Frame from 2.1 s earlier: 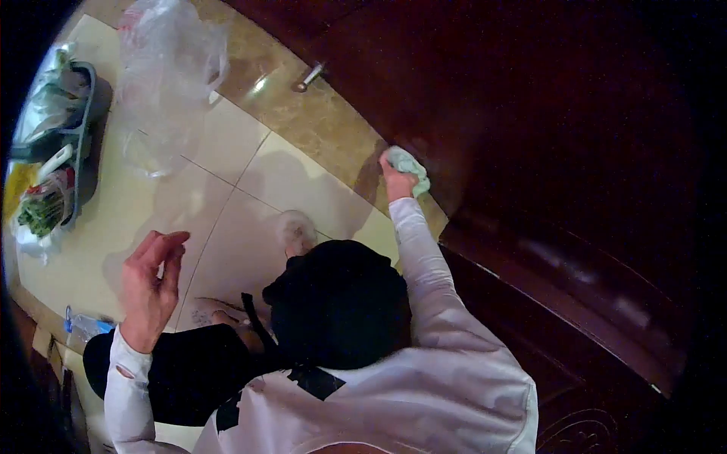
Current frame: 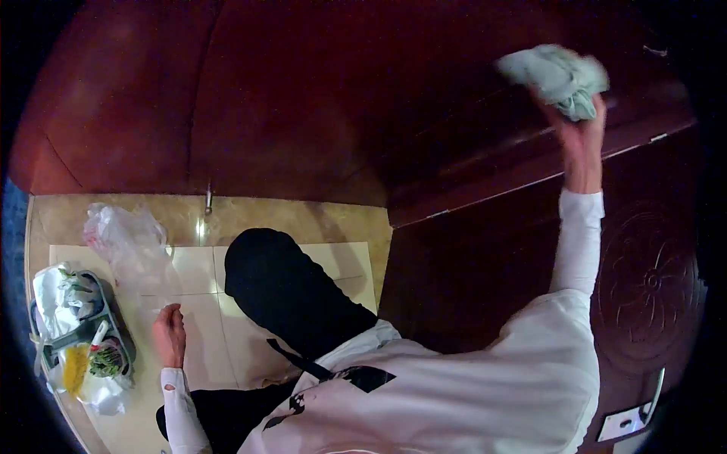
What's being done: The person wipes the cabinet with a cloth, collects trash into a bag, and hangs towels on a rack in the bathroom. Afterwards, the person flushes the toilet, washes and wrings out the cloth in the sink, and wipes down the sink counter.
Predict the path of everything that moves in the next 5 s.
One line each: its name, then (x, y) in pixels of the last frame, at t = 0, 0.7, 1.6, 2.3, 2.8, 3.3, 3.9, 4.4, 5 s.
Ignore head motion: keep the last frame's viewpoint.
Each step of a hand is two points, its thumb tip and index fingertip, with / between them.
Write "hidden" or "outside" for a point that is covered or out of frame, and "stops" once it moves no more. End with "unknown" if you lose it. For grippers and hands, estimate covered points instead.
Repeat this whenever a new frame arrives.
light green cloth: (559, 77) (235, 143) (192, 119) (197, 278) (194, 277) (210, 300) (201, 320) (239, 327) (421, 325)
clear plastic bag with red print: (128, 250) (128, 250) (128, 250) (128, 250) (143, 258) (159, 288) (159, 310) (164, 326) (238, 444)
large clear plastic bottle with blue label: outside outside outside outside outside (196, 452) (152, 389) (175, 397) outside
left hand: (177, 314)/(178, 308) (179, 318)/(180, 312) (160, 315)/(153, 307) (135, 287)/(124, 299) (146, 353)/(140, 347) (197, 450)/outside (159, 411)/(162, 404) (180, 408)/(173, 383) outside
right hand: (567, 79)/(556, 62) (251, 164)/(234, 164) (210, 117)/(194, 118) (173, 290)/(140, 255) (171, 268)/(170, 263) (188, 284)/(188, 282) (181, 300)/(180, 300) (196, 325)/(197, 329) (439, 442)/(403, 453)

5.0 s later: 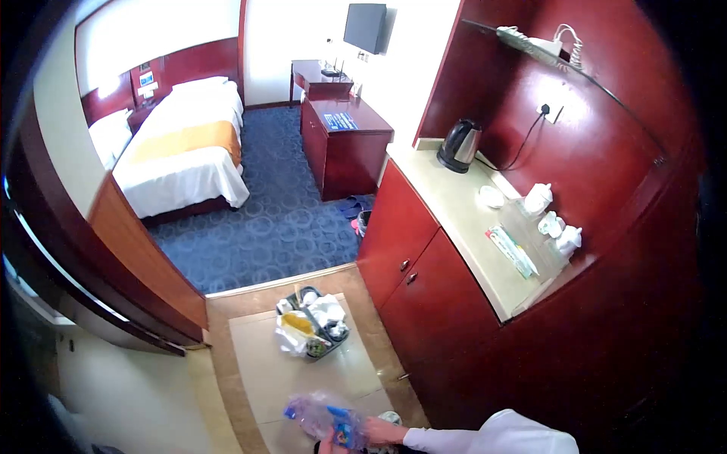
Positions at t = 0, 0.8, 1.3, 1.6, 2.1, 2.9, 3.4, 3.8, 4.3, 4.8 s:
light green cloth: (389, 424) (400, 335) (361, 282) (346, 268) (240, 350) (148, 378) hidden hidden hidden hidden
clear plastic bag with red print: (318, 409) (255, 412) outside outside hidden hidden outside outside outside outside
large clear plastic bottle with blue label: (327, 421) (212, 419) (227, 428) outside outside outside outside outside hidden hidden
left hand: (330, 432)/(337, 426) (213, 428)/(218, 423) (226, 438)/(228, 435) outside unknown
right hand: (361, 438)/(356, 433) (418, 341)/(393, 334) (380, 273)/(361, 275) (352, 269)/(341, 271) (239, 343)/(231, 346) (136, 372)/(137, 376) unknown

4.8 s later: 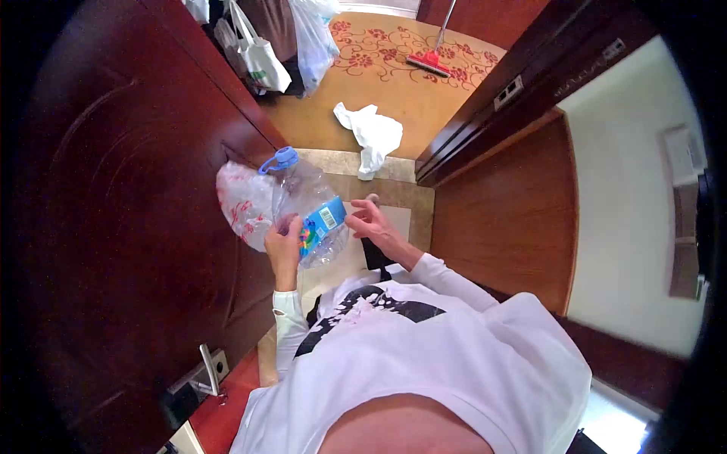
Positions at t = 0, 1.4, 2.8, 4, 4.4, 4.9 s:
clear plastic bag with red print: (247, 202) (298, 25) outside outside outside outside
large clear plastic bottle with blue label: (310, 211) outside (320, 14) stops
left hand: (298, 219)/(295, 217) (316, 13)/(320, 18) outside outside outside outside
right hand: (349, 219)/(348, 207) outside outside outside outside outside

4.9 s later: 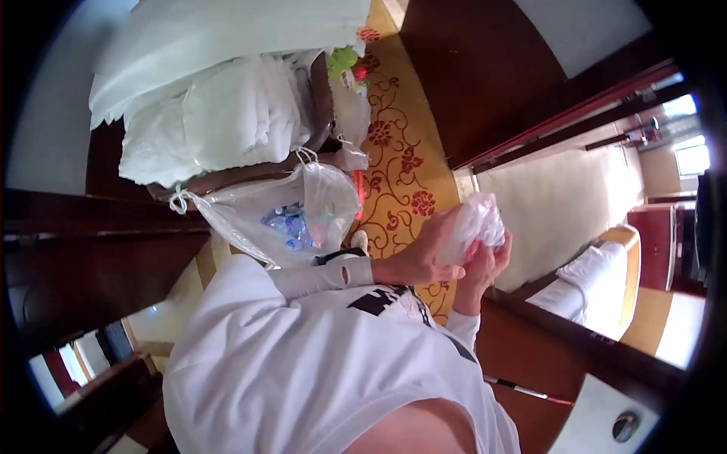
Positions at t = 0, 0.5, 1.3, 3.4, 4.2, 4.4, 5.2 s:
clear plastic bag with red print: (475, 227) (298, 85) (311, 87) hidden hidden hidden hidden
red mop with metal pole: (486, 378) (486, 378) (486, 378) (486, 378) (486, 378) (493, 372) (423, 415)
left hand: (461, 266)/(463, 214) (300, 98)/(287, 73) (311, 95)/(310, 88) (407, 353)/(407, 349) (510, 404)/(519, 388) (526, 404)/(534, 390) (426, 451)/(429, 441)
right hand: (479, 233)/(489, 219) (368, 196)/(395, 115) (477, 124)/(481, 102) (362, 377)/(356, 381) (256, 383)/(255, 384) (279, 385)/(278, 385) (301, 373)/(299, 376)

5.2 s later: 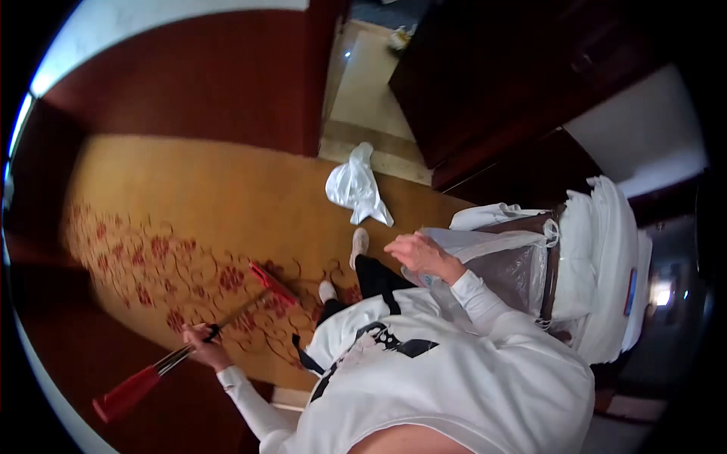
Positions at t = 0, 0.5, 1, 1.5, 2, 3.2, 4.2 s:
dark red carved wooden door with lever handle: (477, 74) (477, 74) (477, 74) (477, 74) (503, 46) (490, 46) (490, 46)
red mop with metal pole: (216, 327) (345, 126) (434, 12) (423, 2) (386, 4) (331, 21) (331, 21)
left hand: (184, 328)/(199, 337) (359, 85)/(348, 111) outside outside outside (355, 62)/(351, 65) (345, 25)/(346, 27)
right hand: (396, 254)/(390, 249) (452, 193)/(450, 190) (497, 140)/(495, 138) (485, 69)/(485, 68) (462, 40)/(465, 45) (438, 41)/(439, 44) (411, 19)/(410, 21)

